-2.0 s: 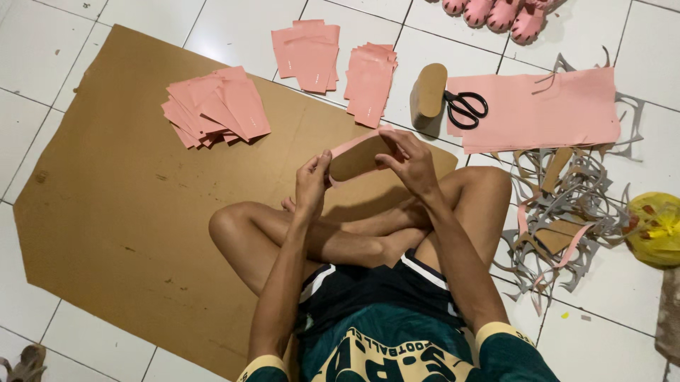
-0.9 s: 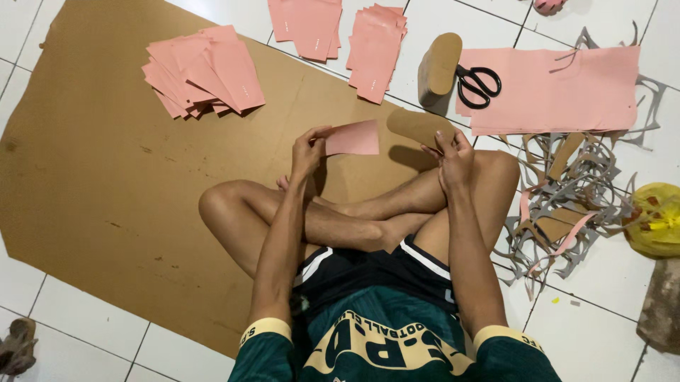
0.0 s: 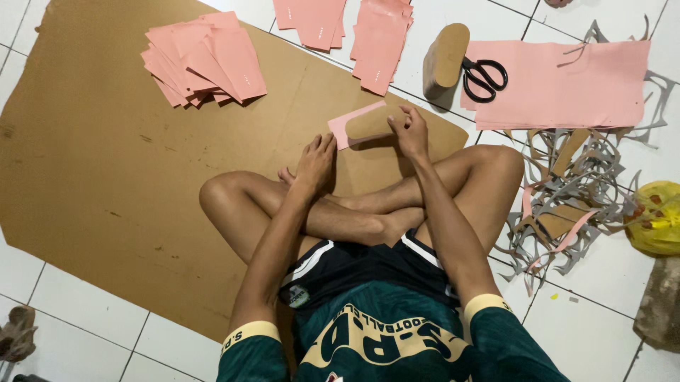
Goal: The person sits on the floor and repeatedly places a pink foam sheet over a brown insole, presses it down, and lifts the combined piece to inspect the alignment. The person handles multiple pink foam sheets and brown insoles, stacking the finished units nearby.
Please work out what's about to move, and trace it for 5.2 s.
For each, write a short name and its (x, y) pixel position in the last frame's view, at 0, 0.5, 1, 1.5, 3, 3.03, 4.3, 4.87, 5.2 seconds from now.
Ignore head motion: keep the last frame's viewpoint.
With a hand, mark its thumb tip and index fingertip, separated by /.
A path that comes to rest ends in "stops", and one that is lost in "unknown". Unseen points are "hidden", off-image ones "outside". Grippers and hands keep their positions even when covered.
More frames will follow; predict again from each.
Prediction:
pink foam sheet: (345, 122) (348, 117) (348, 117) (348, 117) (351, 118) (351, 117) (401, 75) (392, 71) (398, 62)
brown insole with gray back: (373, 124) (363, 124) (361, 125) (362, 125) (362, 126) (363, 125) (398, 79) (394, 71) (397, 67)
left hand: (329, 157)/(334, 134) (329, 157)/(334, 134) (328, 158)/(334, 135) (328, 157)/(334, 134) (332, 158)/(337, 134) (331, 158)/(337, 135) (367, 135)/(361, 120) (365, 126)/(362, 127) (363, 125)/(352, 105)
right hand: (387, 113)/(396, 101) (371, 114)/(380, 101) (369, 112)/(377, 100) (370, 114)/(379, 103) (371, 117)/(384, 106) (371, 118)/(385, 106) (418, 64)/(417, 61) (403, 68)/(414, 34) (407, 66)/(416, 46)

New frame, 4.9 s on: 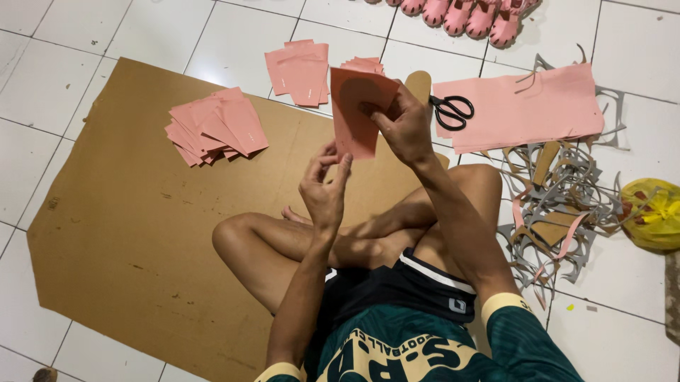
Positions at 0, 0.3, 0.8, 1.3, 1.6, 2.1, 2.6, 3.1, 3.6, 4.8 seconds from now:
pink foam sheet: (359, 111) (363, 105) (364, 106) (363, 109) (366, 115) (374, 121) (384, 119) (381, 126) (377, 125) (322, 100)
brown insole with gray back: (361, 111) (363, 108) (364, 109) (362, 107) (361, 106) (358, 105) (369, 108) (367, 114) hidden (325, 103)
left hand: (346, 157)/(344, 159) (343, 157)/(334, 143) (344, 158)/(340, 151) (349, 155)/(336, 140) (330, 147)/(336, 143) (349, 159)/(345, 146) (360, 158)/(353, 142) (360, 165)/(336, 150) (335, 162)/(339, 151) (328, 145)/(331, 138)
right hand: (366, 108)/(370, 82) (369, 105)/(375, 91) (370, 105)/(377, 96) (369, 108)/(374, 95) (372, 116)/(378, 111) (384, 126)/(386, 100) (371, 130)/(387, 111) (372, 133)/(386, 117) (381, 127)/(381, 125) (362, 119)/(357, 97)

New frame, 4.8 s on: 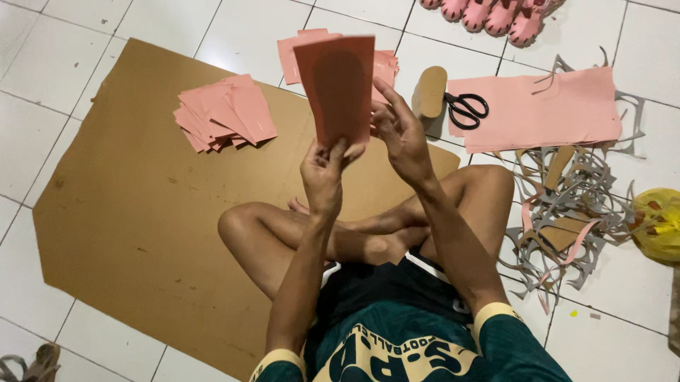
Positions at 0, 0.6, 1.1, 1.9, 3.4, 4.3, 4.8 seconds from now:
pink foam sheet: (339, 92) (330, 47) (343, 46) (380, 121) (354, 180) (360, 166) (358, 166)
brown insole with gray back: (341, 95) (332, 49) (343, 51) (363, 134) (372, 173) (372, 195) (390, 171)
left hand: (342, 139)/(345, 133) (333, 118)/(334, 113) (317, 114)/(329, 107) (350, 172)/(350, 157) (346, 174)/(348, 180) (330, 160)/(333, 170) (331, 167)/(331, 162)
right hand: (380, 114)/(376, 92) (362, 99)/(359, 95) (372, 102)/(367, 97) (379, 137)/(384, 120) (364, 176)/(369, 154) (365, 191)/(359, 181) (389, 162)/(389, 158)

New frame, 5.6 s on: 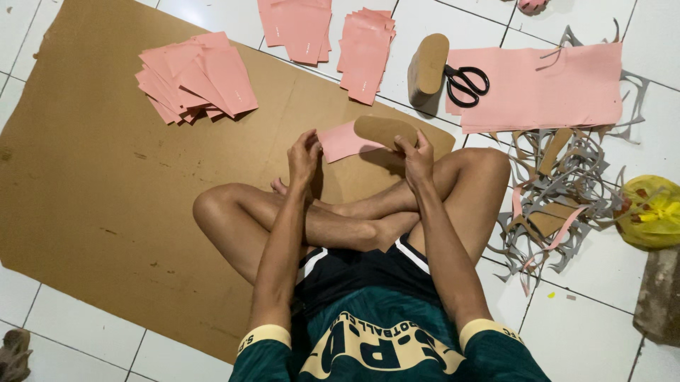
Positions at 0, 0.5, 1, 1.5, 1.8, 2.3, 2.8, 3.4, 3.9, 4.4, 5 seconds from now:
brown insole with gray back: (386, 133) (366, 134) (353, 139) stops
left hand: (319, 139)/(315, 124) (320, 175)/(324, 156) (320, 169)/(326, 151) (319, 168)/(326, 149) (321, 167)/(326, 149) (317, 168)/(325, 149) (318, 168)/(326, 149) (316, 172)/(326, 149) (317, 168)/(326, 149) (323, 167)/(328, 149) (322, 171)/(328, 151)
right hand: (396, 135)/(398, 127) (373, 123)/(378, 111) (361, 131)/(369, 116) (359, 130)/(366, 116) (359, 130)/(366, 116) (358, 130)/(367, 116) (358, 130)/(365, 117) (357, 130)/(365, 117) (358, 131)/(365, 118) (359, 132)/(366, 119) (374, 131)/(379, 125)

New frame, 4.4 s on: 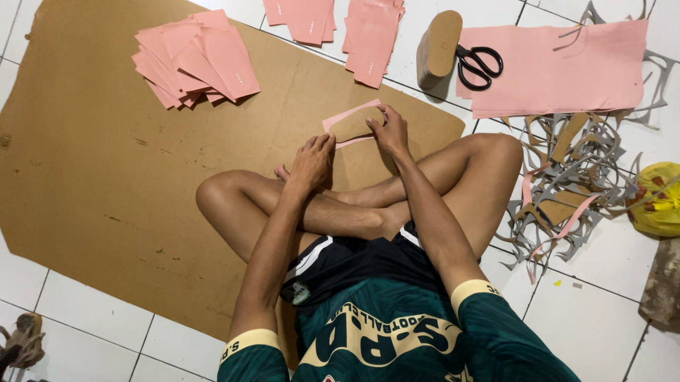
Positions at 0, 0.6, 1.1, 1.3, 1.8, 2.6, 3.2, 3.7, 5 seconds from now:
pink foam sheet: (343, 115) (347, 115) (349, 113) (363, 124) (376, 77) (375, 70) (353, 60) (353, 71) (371, 47)
brown insole with gray back: (356, 124) (357, 125) (357, 125) (361, 115) (374, 79) (376, 75) (354, 62) hidden (371, 51)
left hand: (328, 152)/(333, 133) (327, 157)/(332, 136) (342, 163)/(332, 138) (340, 141)/(335, 136) (353, 138)/(350, 116) (361, 127)/(361, 123) (349, 116)/(339, 94) (323, 105)/(339, 116) (361, 131)/(357, 118)
right hand: (365, 116)/(372, 102) (381, 115)/(385, 109) (377, 117)/(385, 109) (396, 101)/(396, 100) (399, 60)/(399, 42) (421, 28)/(409, 24) (377, 83)/(375, 72) (385, 104)/(376, 106) (391, 108)/(381, 107)

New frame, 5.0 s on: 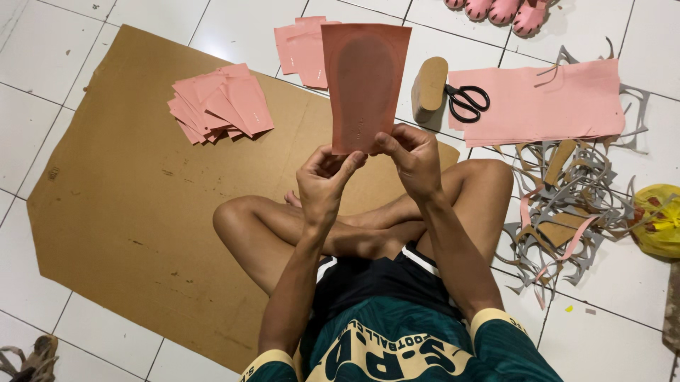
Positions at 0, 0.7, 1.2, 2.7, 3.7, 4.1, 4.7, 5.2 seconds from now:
pink foam sheet: (363, 88) (383, 98) (383, 99) (356, 86) (375, 66) (364, 55) (358, 64) (362, 68)
brown insole with gray back: (363, 91) (382, 101) (383, 102) (356, 89) (373, 66) hidden hidden hidden
left hand: (357, 157)/(354, 146) (351, 151)/(352, 157) (354, 154)/(355, 158) (326, 126)/(339, 121) (350, 128)/(353, 131) (349, 112)/(350, 120) (342, 115)/(346, 115) (344, 121)/(329, 104)
right hand: (383, 137)/(375, 137) (381, 117)/(382, 107) (384, 118)/(385, 117) (383, 120)/(377, 122) (389, 84)/(387, 63) (383, 47)/(383, 34) (385, 47)/(381, 40) (384, 54)/(381, 39)

